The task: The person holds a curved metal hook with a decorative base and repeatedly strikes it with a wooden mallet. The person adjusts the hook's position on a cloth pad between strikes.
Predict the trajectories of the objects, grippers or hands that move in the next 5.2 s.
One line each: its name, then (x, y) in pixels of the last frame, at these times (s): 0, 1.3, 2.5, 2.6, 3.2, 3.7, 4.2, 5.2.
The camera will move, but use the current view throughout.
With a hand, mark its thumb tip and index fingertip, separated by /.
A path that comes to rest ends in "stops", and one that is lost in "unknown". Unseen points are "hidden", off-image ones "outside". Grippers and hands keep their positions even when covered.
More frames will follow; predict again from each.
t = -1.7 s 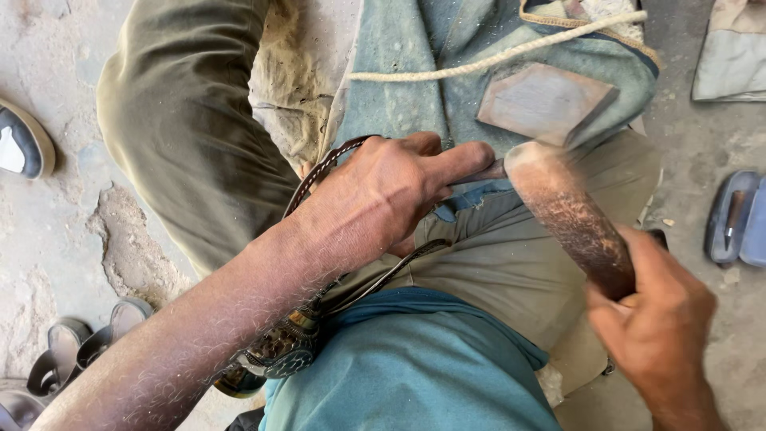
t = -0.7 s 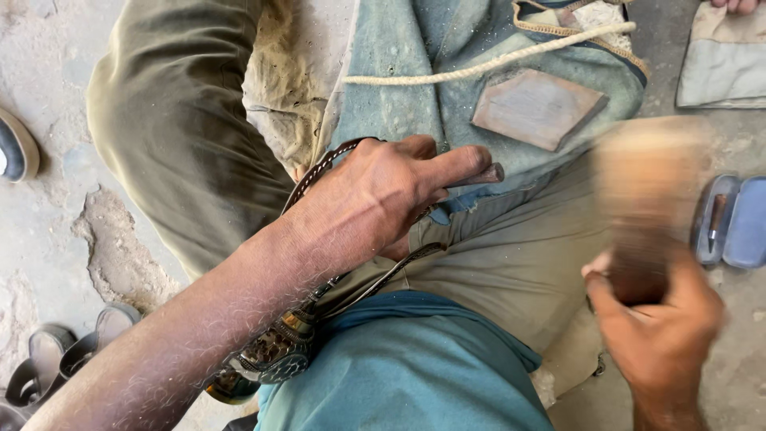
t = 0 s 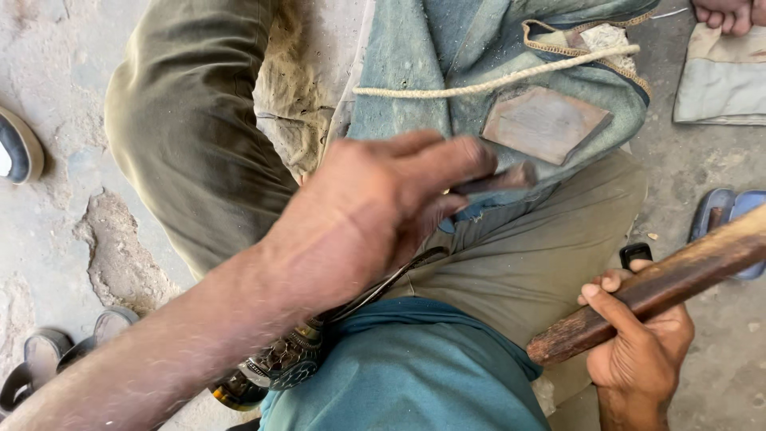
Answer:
wooden mallet: (664, 285) (672, 311) (658, 303) (708, 278) (631, 290) (731, 315) (727, 347) (620, 320)
metal chisel: (488, 183) (487, 203) (487, 190) (488, 189) (481, 187) (480, 189) (482, 192) (482, 200)
ornate metal ewer with curved handle: (305, 326) (311, 283) (322, 280) (323, 279) (317, 271) (318, 273) stops
left hand: (450, 194)/(497, 167) (479, 208)/(519, 196) (454, 216)/(516, 191) (449, 214)/(492, 193) (447, 211)/(478, 184) (449, 210)/(484, 195) (460, 216)/(504, 198) (456, 217)/(494, 207)
right hand: (596, 292)/(635, 268) (564, 351)/(599, 318) (596, 357)/(640, 322) (612, 337)/(649, 307) (612, 342)/(649, 323) (598, 345)/(635, 317) (607, 350)/(645, 340) (590, 376)/(624, 358)

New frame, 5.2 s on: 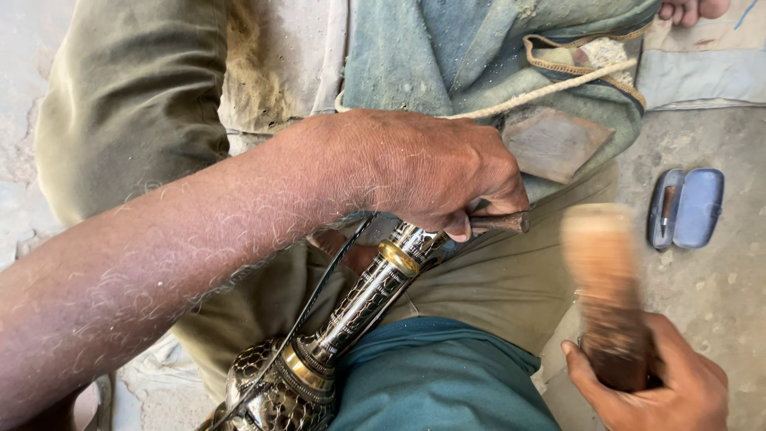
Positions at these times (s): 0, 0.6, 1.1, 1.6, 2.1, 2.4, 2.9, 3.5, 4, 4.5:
wooden mallet: (610, 305) (639, 312) (696, 380) (688, 383) (589, 304) (696, 362) (668, 343) (632, 249) (652, 234) (636, 336)
metal chisel: (491, 221) (490, 227) (489, 228) (489, 226) (487, 229) (488, 226) (525, 199) (498, 205) (501, 210) (496, 224)
ornate metal ewer with curved handle: (337, 332) (336, 334) (337, 336) (333, 339) (335, 340) (335, 341) (334, 347) (329, 378) (330, 381) (343, 391)
left hand: (466, 241)/(503, 227) (463, 246)/(513, 226) (459, 247)/(472, 230) (465, 249)/(525, 226) (459, 250)/(494, 231) (464, 252)/(511, 231) (536, 211)/(587, 183) (447, 215)/(499, 182) (450, 222)/(505, 193) (490, 260)/(497, 228)
right hand: (590, 360)/(619, 341) (597, 360)/(619, 363) (594, 370)/(614, 379) (610, 347)/(635, 347) (591, 371)/(614, 341) (610, 381)/(590, 351) (607, 329)/(634, 313) (567, 311)/(594, 276) (609, 288)/(628, 269) (578, 318)/(612, 308)

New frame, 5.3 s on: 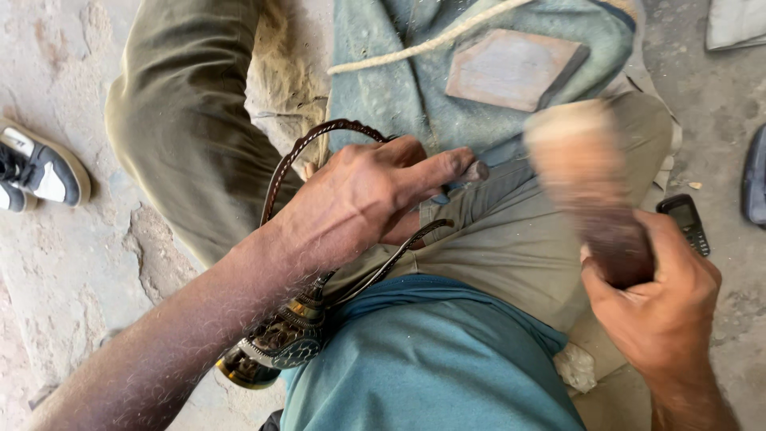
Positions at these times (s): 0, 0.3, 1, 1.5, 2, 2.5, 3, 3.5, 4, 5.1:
wooden mallet: (595, 204) (580, 210) (581, 203) (686, 164) (599, 186) (558, 200) (561, 197) (640, 176) (646, 189) (643, 153)
metal chisel: (464, 175) (461, 174) (462, 165) (446, 158) (449, 165) (443, 168) (442, 168) (447, 171) (452, 171) (437, 141)
left hand: (419, 213)/(470, 151) (429, 214)/(468, 158) (433, 200)/(467, 151) (432, 206)/(453, 144) (428, 208)/(445, 146) (428, 206)/(448, 147) (425, 204)/(451, 151) (426, 208)/(453, 156) (427, 202)/(458, 156) (417, 188)/(442, 121)
right hand: (590, 257)/(612, 230) (596, 257)/(621, 215) (600, 251)/(627, 210) (601, 230)/(627, 194) (601, 239)/(635, 204) (601, 247)/(620, 205) (596, 244)/(621, 203) (594, 248)/(628, 196) (591, 248)/(617, 212) (604, 237)/(631, 207)

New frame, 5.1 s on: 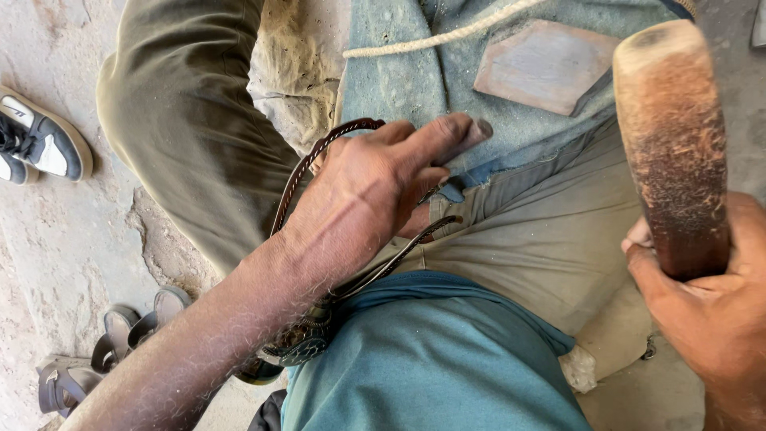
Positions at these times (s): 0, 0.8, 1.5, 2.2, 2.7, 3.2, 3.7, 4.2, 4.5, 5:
wooden mallet: (679, 162) (603, 180) (711, 144) (711, 174) (601, 181) (624, 157) (636, 156) (698, 280) (620, 206) (595, 220)
metal chisel: (461, 142) (456, 144) (456, 146) (457, 149) (454, 154) (455, 153) (456, 155) (474, 147) (479, 159) (472, 162)
left hand: (436, 192)/(469, 123) (438, 187)/(462, 121) (439, 190)/(471, 124) (438, 191)/(472, 129) (436, 191)/(470, 129) (432, 200)/(471, 137) (428, 198)/(471, 139) (446, 177)/(479, 137) (419, 195)/(480, 140) (427, 196)/(474, 146)
right hand: (628, 247)/(660, 219) (637, 239)/(655, 186) (628, 221)/(659, 167) (623, 223)/(648, 189) (632, 242)/(650, 186) (636, 241)/(650, 191) (621, 237)/(643, 208) (670, 252)/(693, 225) (621, 280)/(675, 213) (599, 274)/(651, 200)

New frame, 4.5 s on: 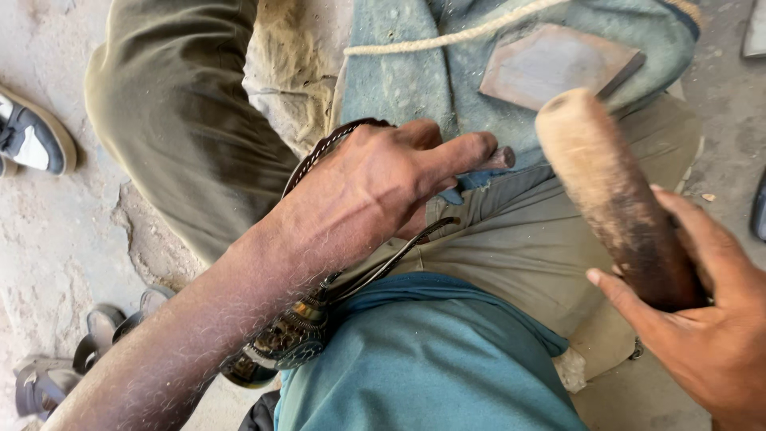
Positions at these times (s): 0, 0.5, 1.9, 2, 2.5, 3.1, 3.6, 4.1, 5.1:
wooden mallet: (620, 210) (596, 224) (655, 170) (659, 171) (705, 142) (614, 193) (702, 295) (623, 244) (639, 251)
metal chisel: (486, 162) (479, 165) (457, 143) (458, 140) (460, 141) (462, 156) (505, 171) (510, 184) (507, 184)
ornate metal ewer with curved handle: (311, 305) (309, 304) (313, 310) (312, 310) (313, 310) (312, 314) (312, 292) stops
left hand: (423, 197)/(488, 142) (431, 198)/(482, 148) (438, 188)/(465, 125) (437, 188)/(464, 118) (441, 179)/(460, 126) (447, 179)/(476, 132) (454, 185)/(513, 153) (454, 189)/(523, 163) (440, 184)/(536, 164)
right hand: (620, 283)/(675, 218) (599, 278)/(653, 205) (615, 257)/(665, 200) (625, 253)/(673, 189) (636, 236)/(686, 167) (643, 251)/(666, 201) (611, 303)/(647, 282) (572, 310)/(604, 284) (558, 301)/(585, 297)

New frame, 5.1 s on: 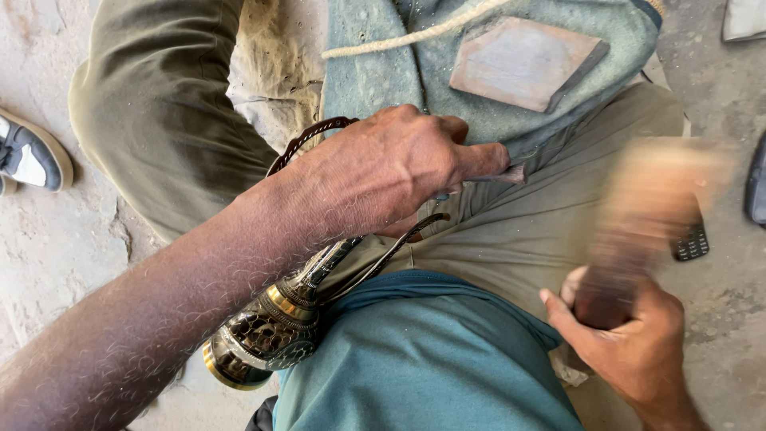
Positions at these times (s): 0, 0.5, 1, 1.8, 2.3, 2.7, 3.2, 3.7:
wooden mallet: (628, 239) (576, 249) (630, 250) (566, 265) (626, 274) (608, 275) (677, 282) (639, 277)
metal chisel: (488, 177) (486, 179) (487, 179) (480, 186) (479, 191) (482, 187) (483, 184) (473, 186)
left hand: (423, 181)/(516, 155) (421, 181)/(517, 151) (422, 187)/(521, 155) (395, 207)/(509, 175) (410, 196)/(516, 187) (449, 176)/(525, 175) (428, 178)/(513, 165) (434, 168)/(508, 166)
right hand: (550, 293)/(577, 288) (547, 303)/(571, 287) (554, 301)/(577, 289) (542, 308)/(571, 287) (547, 308)/(573, 293) (546, 311)/(577, 299) (558, 302)/(584, 294) (568, 291)/(594, 284)

